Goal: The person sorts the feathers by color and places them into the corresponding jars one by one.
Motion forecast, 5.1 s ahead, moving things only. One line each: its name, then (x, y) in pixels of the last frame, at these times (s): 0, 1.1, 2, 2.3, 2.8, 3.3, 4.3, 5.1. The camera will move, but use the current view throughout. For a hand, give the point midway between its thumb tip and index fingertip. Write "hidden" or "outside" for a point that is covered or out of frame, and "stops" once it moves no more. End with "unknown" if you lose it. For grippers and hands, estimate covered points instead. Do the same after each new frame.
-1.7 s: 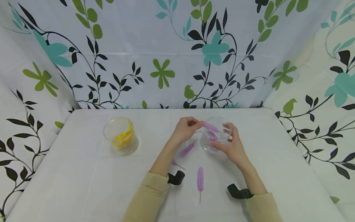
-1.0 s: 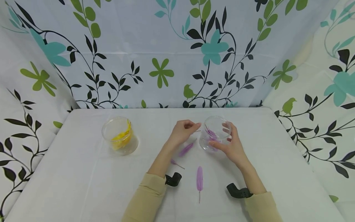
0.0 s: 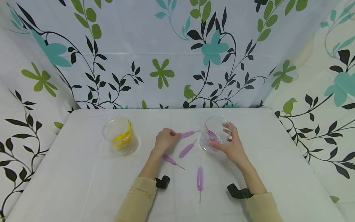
purple feather: (188, 134) (188, 122) (209, 125) (213, 129) (213, 134) (212, 135) hidden hidden
left hand: (176, 135) (177, 128) (197, 129) (203, 130) (204, 131) (193, 134) (164, 154) (162, 157)

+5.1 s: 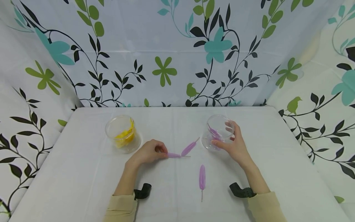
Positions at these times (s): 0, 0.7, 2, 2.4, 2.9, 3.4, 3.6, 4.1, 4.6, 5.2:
purple feather: (175, 155) (189, 137) (216, 133) (215, 133) hidden hidden hidden hidden hidden hidden
purple feather: (190, 147) (190, 147) (190, 147) (190, 147) (190, 147) (190, 147) (190, 147) (190, 147) (190, 146) (187, 131)
left hand: (164, 155) (178, 141) (207, 130) (205, 131) (189, 141) (180, 149) (179, 151) (181, 155) (180, 152) (178, 137)

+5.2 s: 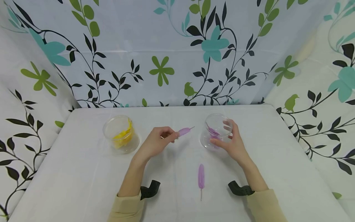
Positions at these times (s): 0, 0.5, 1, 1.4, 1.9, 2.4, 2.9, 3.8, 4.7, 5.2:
purple feather: (185, 131) (200, 118) (214, 126) (214, 132) (213, 131) hidden hidden hidden hidden hidden
purple feather: (201, 178) (201, 178) (201, 178) (201, 178) (201, 178) (201, 178) (201, 179) (203, 167) (210, 124) (213, 125)
left hand: (176, 137) (191, 124) (204, 129) (205, 131) (201, 141) (199, 154) (199, 166) (196, 155) (198, 118) (202, 120)

